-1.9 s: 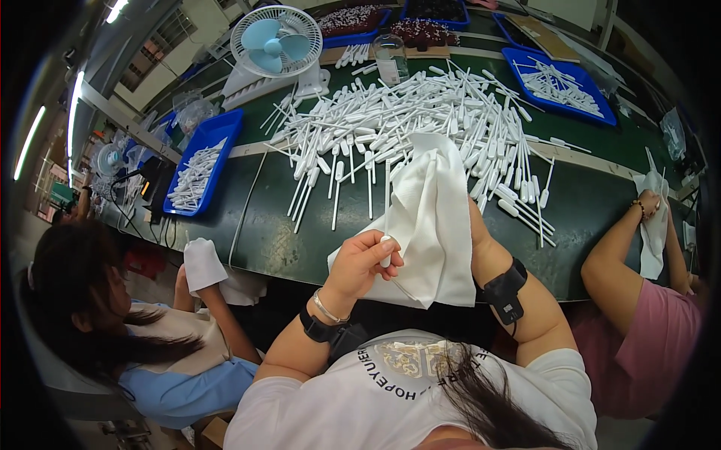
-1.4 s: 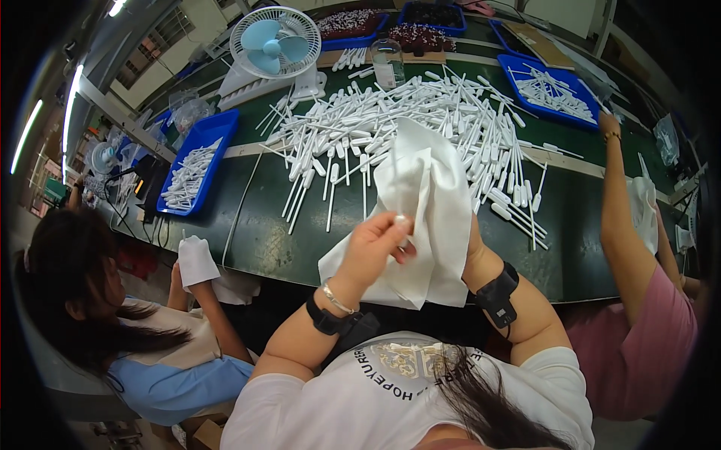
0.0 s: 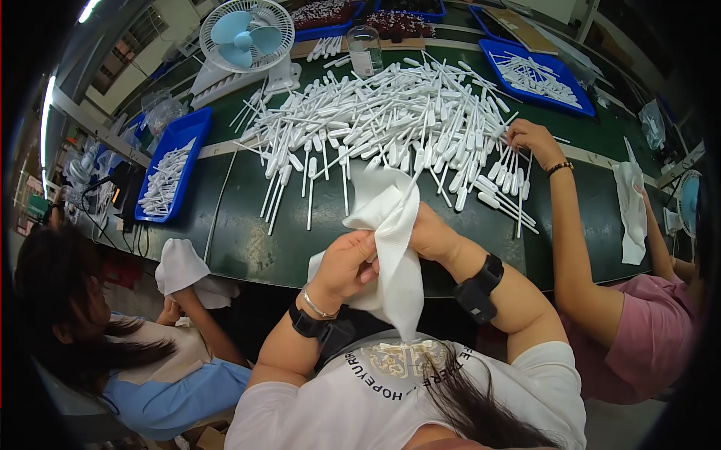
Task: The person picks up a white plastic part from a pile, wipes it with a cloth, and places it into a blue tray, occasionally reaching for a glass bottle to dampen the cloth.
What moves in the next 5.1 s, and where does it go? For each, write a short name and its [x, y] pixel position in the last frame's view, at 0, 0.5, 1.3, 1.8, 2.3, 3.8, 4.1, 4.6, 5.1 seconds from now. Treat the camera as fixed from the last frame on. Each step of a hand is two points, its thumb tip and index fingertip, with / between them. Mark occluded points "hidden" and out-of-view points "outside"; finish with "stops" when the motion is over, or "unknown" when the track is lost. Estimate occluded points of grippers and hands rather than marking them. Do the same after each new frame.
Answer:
white wiping cloth: [391, 242] [405, 225] [388, 226] [377, 237] [368, 257] [396, 236] [397, 236] [397, 240] [391, 246]
white long-stemmed plastic part: [392, 219] [367, 235] [363, 228] [363, 188] [329, 179] [353, 156] [381, 168] [325, 175] [239, 122]
left hand: [374, 237]/[386, 247] [353, 249]/[374, 262] [349, 237]/[359, 242] [350, 197]/[353, 195] [306, 161]/[318, 173] [318, 144]/[323, 151] [393, 177]/[395, 178] [339, 166]/[351, 166] [246, 120]/[257, 118]
right hand: [394, 215]/[384, 199] [425, 184]/[410, 171] [404, 162]/[387, 161] [380, 179]/[371, 179] [361, 208]/[356, 209] [399, 200]/[385, 196] [406, 188]/[397, 178] stops

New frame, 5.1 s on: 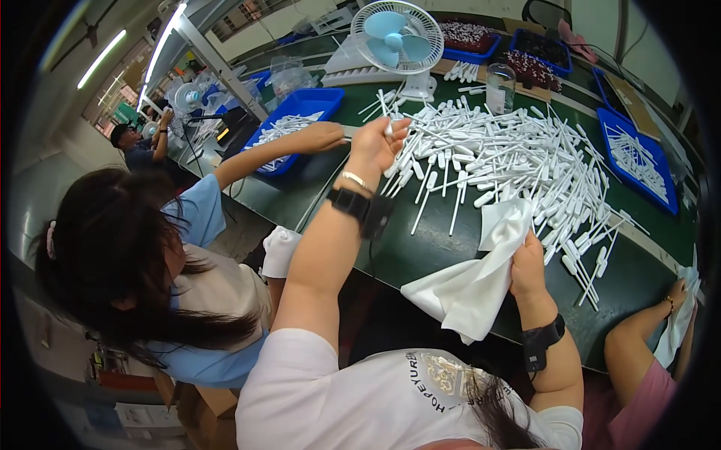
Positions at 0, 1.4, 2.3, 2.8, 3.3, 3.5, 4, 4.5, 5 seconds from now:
white wiping cloth: [479, 276] [479, 272] [499, 249] [506, 252] [501, 252] [501, 252] [491, 256] [492, 249] [490, 256]
white long-stemmed plastic part: [386, 116] [323, 100] stops
white long-stemmed plastic part: [425, 200] [426, 201] [504, 214] [505, 206] [498, 204] [498, 200] [491, 180] [476, 205] [486, 217]
left hand: [387, 116]/[397, 118] [428, 183]/[437, 181] [500, 234]/[494, 232] [497, 225]/[498, 230] [493, 216]/[494, 225] [490, 210]/[492, 220] [485, 202]/[489, 202] [477, 241]/[486, 244] [476, 237]/[479, 243]
right hand: [510, 233]/[504, 220] [501, 236]/[494, 229] [518, 227]/[511, 211] [530, 223]/[520, 214] [533, 222]/[520, 209] [528, 226]/[519, 210] [507, 234]/[503, 218] [515, 231]/[505, 217] [501, 236]/[494, 224]

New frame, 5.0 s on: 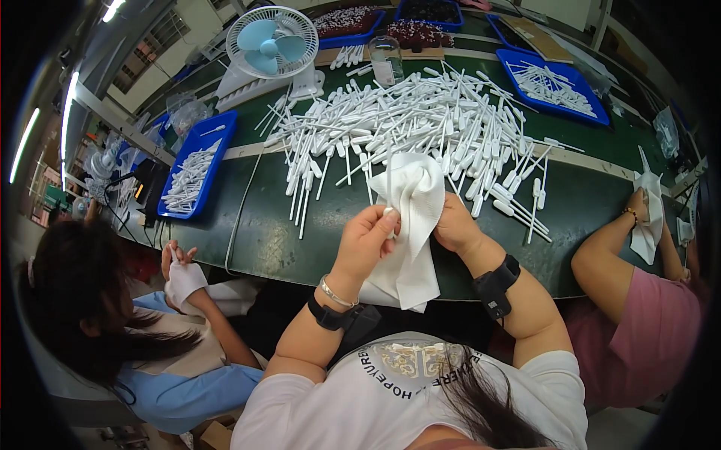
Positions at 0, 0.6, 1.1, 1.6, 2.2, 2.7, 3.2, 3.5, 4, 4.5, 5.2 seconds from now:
white wiping cloth: [412, 227] [415, 233] [421, 229] [415, 229] [418, 235] [431, 227] [428, 224] [406, 246] [407, 251] [410, 252] [409, 243]
white long-stemmed plastic part: [390, 191] [410, 214] [420, 213] [420, 228] [414, 235] [402, 235] [388, 218] [394, 216] [382, 195] [354, 192] [363, 187]
left hand: [390, 214]/[396, 218] [411, 233]/[413, 227] [409, 237]/[413, 236] [401, 232]/[412, 252] [394, 244]/[404, 265] [387, 251]/[393, 259] [370, 249]/[373, 244] [386, 235]/[397, 235] [377, 220]/[384, 228] [333, 175]/[346, 182] [354, 173]/[362, 187]
right hand: [417, 204]/[406, 194] [418, 209]/[412, 200] [425, 209]/[417, 199] [416, 229]/[404, 212] [424, 228]/[410, 205] [441, 196]/[432, 182] [439, 196]/[429, 180] [400, 240]/[390, 221] [407, 219]/[395, 208] [414, 214]/[402, 206] [412, 214]/[405, 202]

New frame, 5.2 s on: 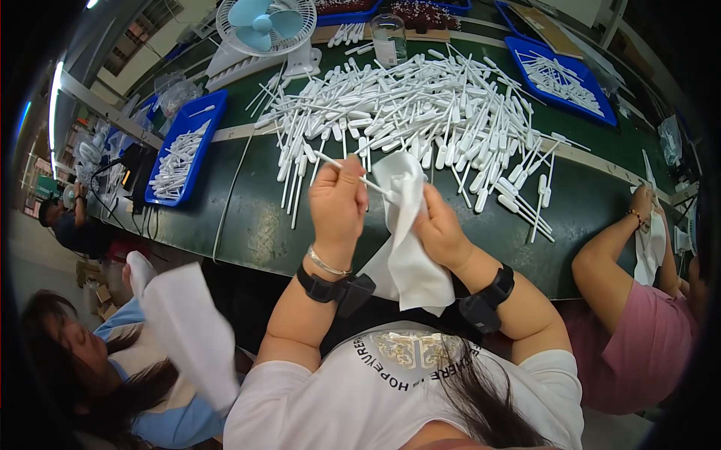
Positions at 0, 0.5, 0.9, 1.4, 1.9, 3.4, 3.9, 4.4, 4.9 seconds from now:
white wiping cloth: [408, 238] [407, 253] [415, 266] [407, 244] [406, 243] [408, 246] [404, 256] [429, 200] [415, 219]
white long-stemmed plastic part: [360, 178] [365, 204] [421, 228] [333, 182] [306, 91] hidden hidden hidden hidden
white long-stemmed plastic part: hidden hidden hidden hidden hidden hidden [375, 152] [365, 184] [364, 179]
left hand: [350, 162]/[359, 177] [385, 207]/[386, 206] [420, 225]/[419, 217] [335, 173]/[347, 166] [323, 99]/[324, 95] [372, 143]/[373, 139] [375, 166]/[364, 158] [372, 196]/[374, 196] [367, 188]/[369, 193]
right hand: [412, 207]/[404, 194] [404, 216]/[395, 209] [400, 217]/[390, 214] [414, 198]/[399, 196] [419, 196]/[405, 189] [405, 206]/[393, 206] [394, 213]/[387, 214] [467, 159]/[437, 149] [454, 168]/[424, 157]

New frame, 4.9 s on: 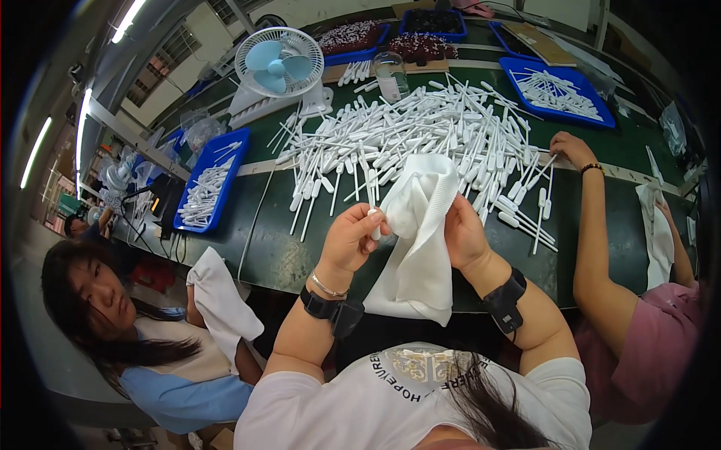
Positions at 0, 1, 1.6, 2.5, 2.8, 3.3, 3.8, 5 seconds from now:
white wiping cloth: [419, 238] [414, 227] [416, 245] [424, 245] [427, 250] [420, 245] [437, 239] [423, 252]
white long-stemmed plastic part: [372, 205] [462, 237] [396, 200] [420, 212] [424, 216] [407, 229] [413, 242] [420, 229]
left hand: [375, 213]/[377, 218] [458, 255]/[458, 243] [403, 242]/[411, 231] [407, 239]/[395, 234] [409, 249]/[401, 243] [402, 253]/[395, 246] [405, 266]/[398, 258] [395, 262]/[394, 252]
right hand: [452, 190]/[424, 182] [414, 238]/[402, 230] [427, 213]/[411, 202] [415, 223]/[403, 219] [427, 219]/[414, 211] [412, 224]/[399, 215] [444, 205]/[425, 193] [414, 232]/[403, 217]

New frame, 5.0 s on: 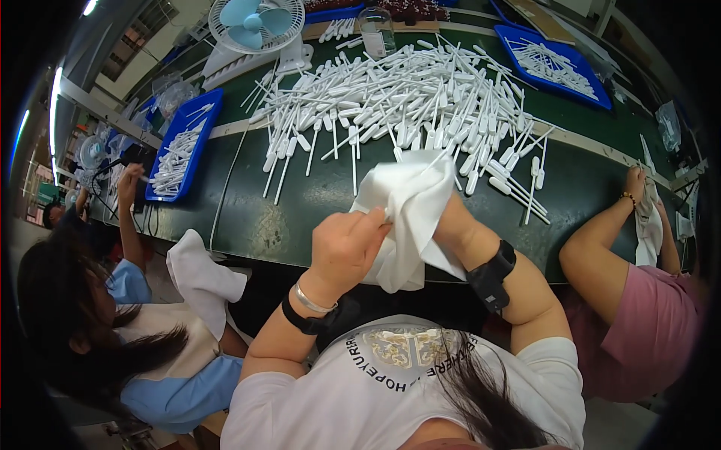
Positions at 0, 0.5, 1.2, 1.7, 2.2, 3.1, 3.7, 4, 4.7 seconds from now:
white wiping cloth: [410, 216] [419, 202] [419, 201] [409, 206] [420, 210] [405, 223] [429, 228] [421, 230] [424, 233]
white long-stemmed plastic part: [408, 191] [375, 207] [374, 192] [392, 211] [389, 195] [337, 182] [350, 195] [352, 190] [357, 194]
left hand: [379, 227]/[378, 216] [346, 227]/[351, 217] [334, 220]/[362, 228] [370, 218]/[392, 233] [385, 190]/[386, 198] [323, 172]/[338, 173] [332, 195]/[347, 190] [326, 184]/[343, 182] [357, 187]/[375, 192]
right hand: [401, 194]/[388, 177] [426, 167]/[419, 148] [432, 156]/[412, 148] [413, 177]/[399, 169] [421, 182]/[409, 170] [402, 177]/[391, 172] [430, 156]/[402, 174] [423, 158]/[404, 178] [415, 174]/[395, 180]

